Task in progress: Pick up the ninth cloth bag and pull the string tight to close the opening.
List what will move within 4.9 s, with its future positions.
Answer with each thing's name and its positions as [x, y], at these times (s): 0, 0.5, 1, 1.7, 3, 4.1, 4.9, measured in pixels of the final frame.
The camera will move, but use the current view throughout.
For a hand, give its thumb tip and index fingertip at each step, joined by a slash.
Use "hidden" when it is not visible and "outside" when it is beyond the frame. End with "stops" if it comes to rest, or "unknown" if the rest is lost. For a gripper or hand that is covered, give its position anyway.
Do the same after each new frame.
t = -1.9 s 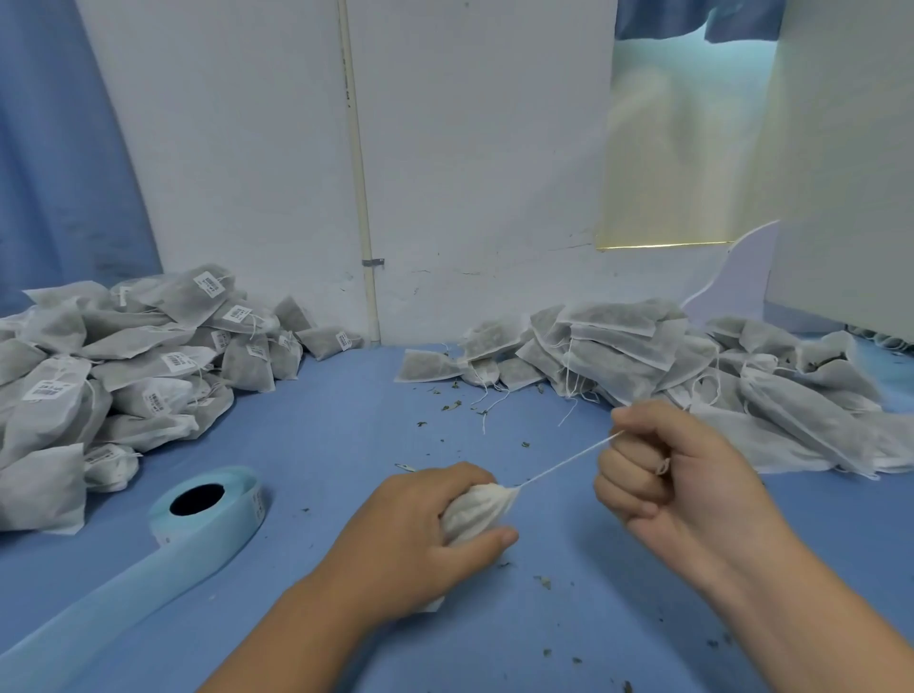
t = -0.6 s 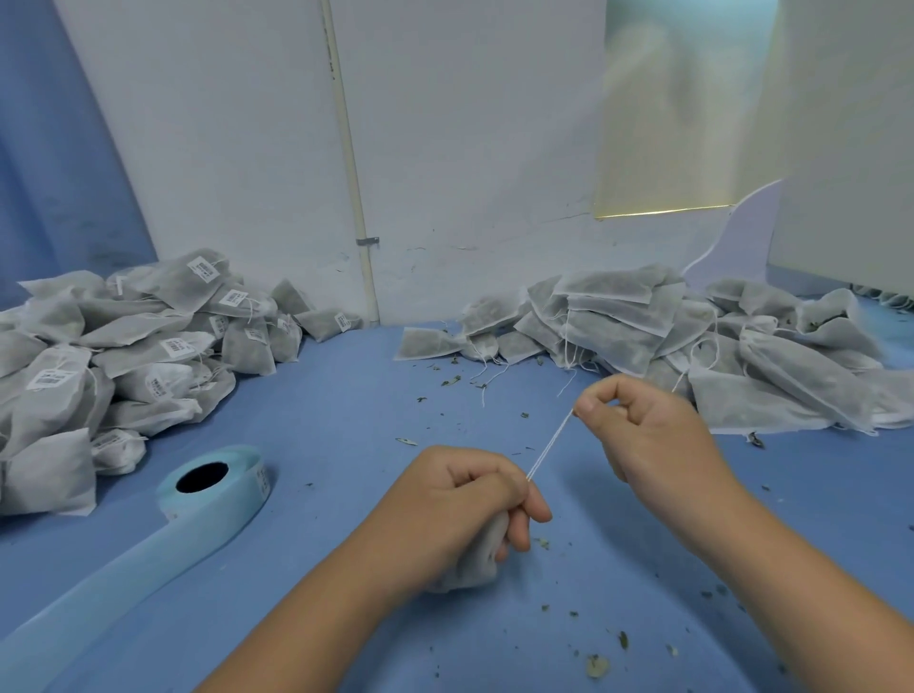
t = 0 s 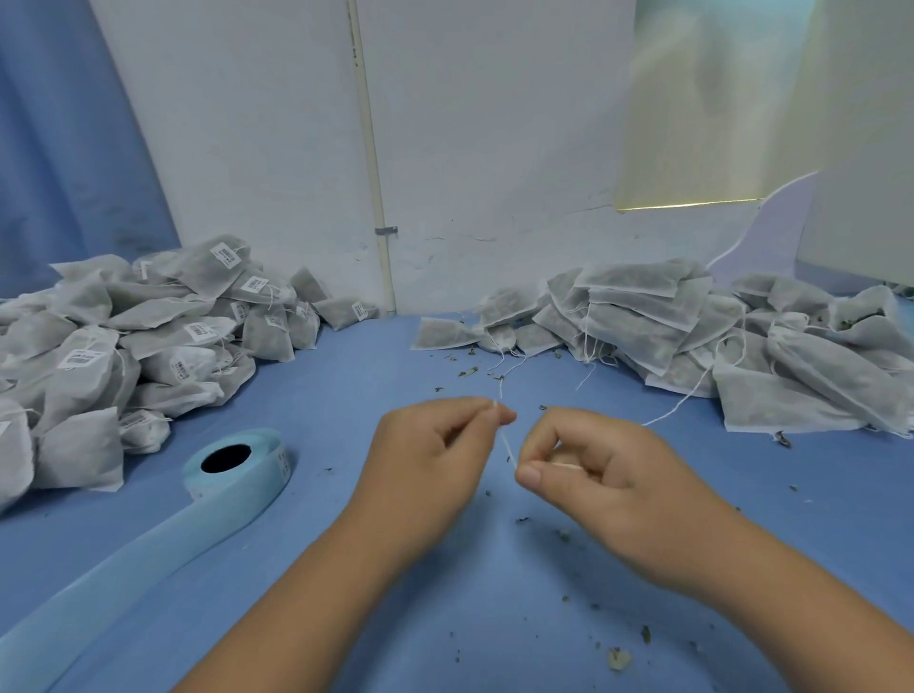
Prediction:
filled white drawstring cloth bag: [481, 566] [468, 586] [464, 596] [449, 602] [453, 598] [458, 589] [461, 589]
left hand: [492, 411]/[520, 436] [546, 455]/[554, 487] [511, 439]/[510, 457] [532, 472]/[531, 505] [560, 477]/[550, 484] [528, 426]/[534, 454] [535, 429]/[534, 464]
right hand: [513, 465]/[534, 485] [542, 437]/[549, 454] [523, 440]/[529, 464] [532, 475]/[534, 489] [557, 487]/[552, 498] [528, 452]/[530, 468] [546, 456]/[549, 452]

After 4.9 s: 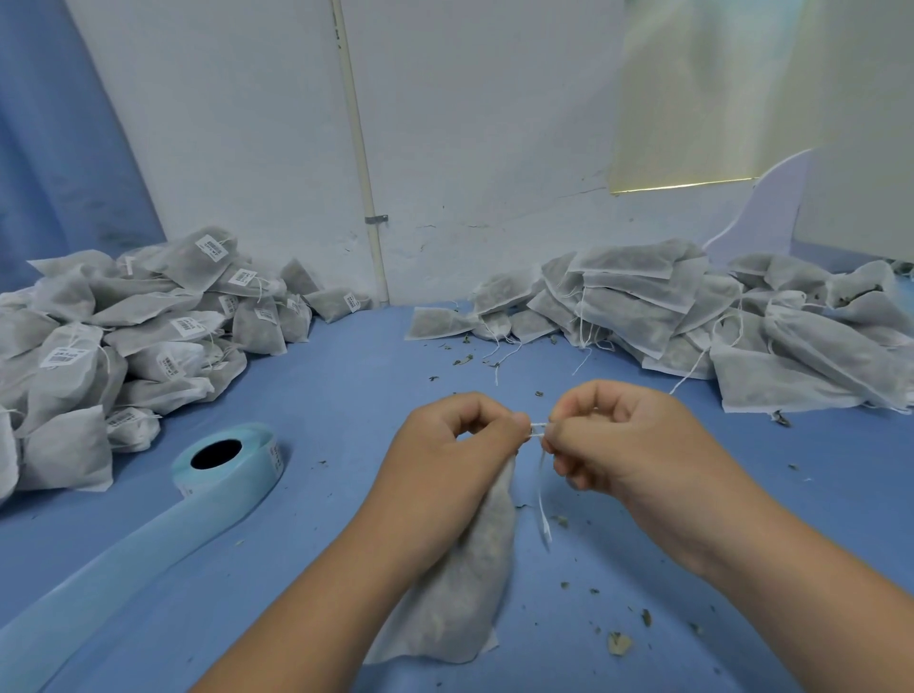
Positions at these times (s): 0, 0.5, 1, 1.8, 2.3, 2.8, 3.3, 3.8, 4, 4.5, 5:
filled white drawstring cloth bag: [457, 579] [452, 584] [452, 581] [463, 593] [460, 580] [439, 586] [426, 584] [423, 572] [430, 575] [498, 534] [492, 501]
left hand: [530, 414]/[529, 449] [529, 423]/[529, 451] [521, 415]/[530, 455] [529, 440]/[512, 477] [518, 423]/[512, 460] [530, 429]/[522, 465] [524, 432]/[522, 464] [505, 421]/[499, 450] [505, 426]/[495, 455] [568, 526]/[555, 443] [477, 434]/[470, 466]
right hand: [542, 441]/[545, 437] [538, 444]/[527, 449] [529, 446]/[527, 464] [521, 449]/[521, 470] [530, 448]/[512, 455] [522, 451]/[545, 481] [561, 409]/[571, 422] [582, 421]/[590, 429] [562, 417]/[577, 437] [619, 370]/[666, 389] [498, 477]/[523, 483]

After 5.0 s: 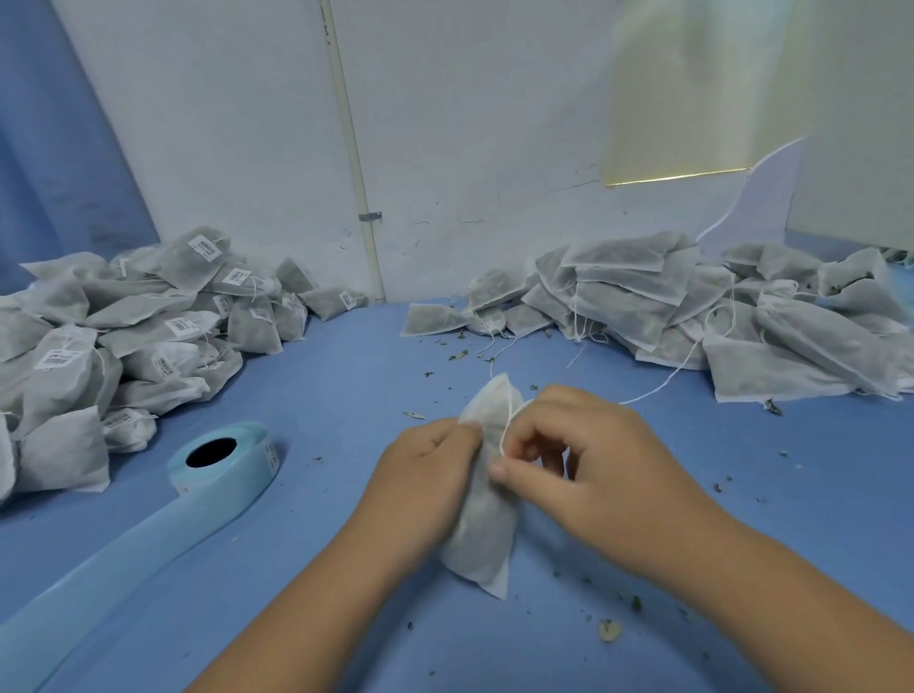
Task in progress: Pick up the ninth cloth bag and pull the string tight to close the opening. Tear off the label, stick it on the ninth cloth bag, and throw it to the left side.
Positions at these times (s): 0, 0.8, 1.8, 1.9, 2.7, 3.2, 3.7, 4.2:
filled white drawstring cloth bag: [483, 493] [330, 497] [93, 601] [128, 566] [168, 530] stops
light blue label roll: [221, 464] [221, 464] [178, 482] [174, 475] [152, 481] stops
left hand: [469, 427]/[461, 459] [342, 437]/[339, 471] [111, 526]/[65, 561] [139, 497]/[101, 531] [155, 478]/[173, 492] [162, 470]/[181, 483] [161, 475]/[174, 490] [150, 480]/[159, 503]
right hand: [487, 469]/[512, 474] [363, 495]/[324, 473] [220, 483]/[183, 463] [211, 490]/[182, 468] [207, 483]/[225, 486] [215, 488]/[225, 501] [230, 489]/[216, 506] [254, 492]/[262, 488]

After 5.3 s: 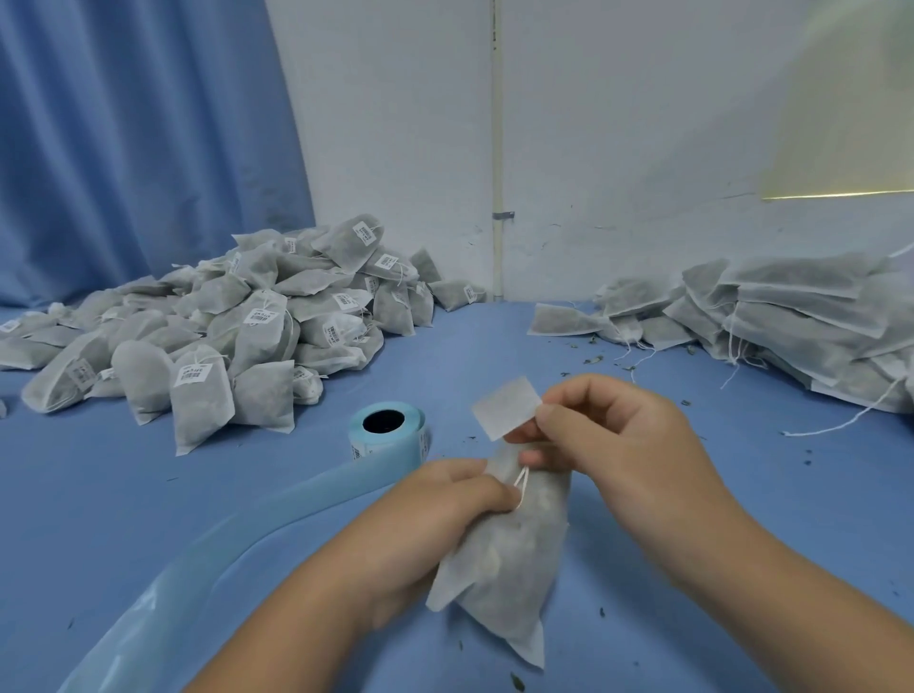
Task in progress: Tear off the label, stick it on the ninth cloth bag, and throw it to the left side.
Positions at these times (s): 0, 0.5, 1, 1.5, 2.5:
filled white drawstring cloth bag: [510, 554] [505, 555] [497, 555] [494, 500] [480, 462]
white barcode label: [507, 407] [517, 459] [519, 478] [508, 466] [481, 426]
left hand: [518, 503]/[526, 513] [512, 512]/[546, 510] [507, 474]/[557, 486] [505, 447]/[520, 451] [478, 395]/[481, 435]
right hand: [536, 413]/[531, 424] [554, 462]/[542, 465] [551, 486]/[540, 497] [537, 462]/[524, 434] [491, 414]/[468, 468]

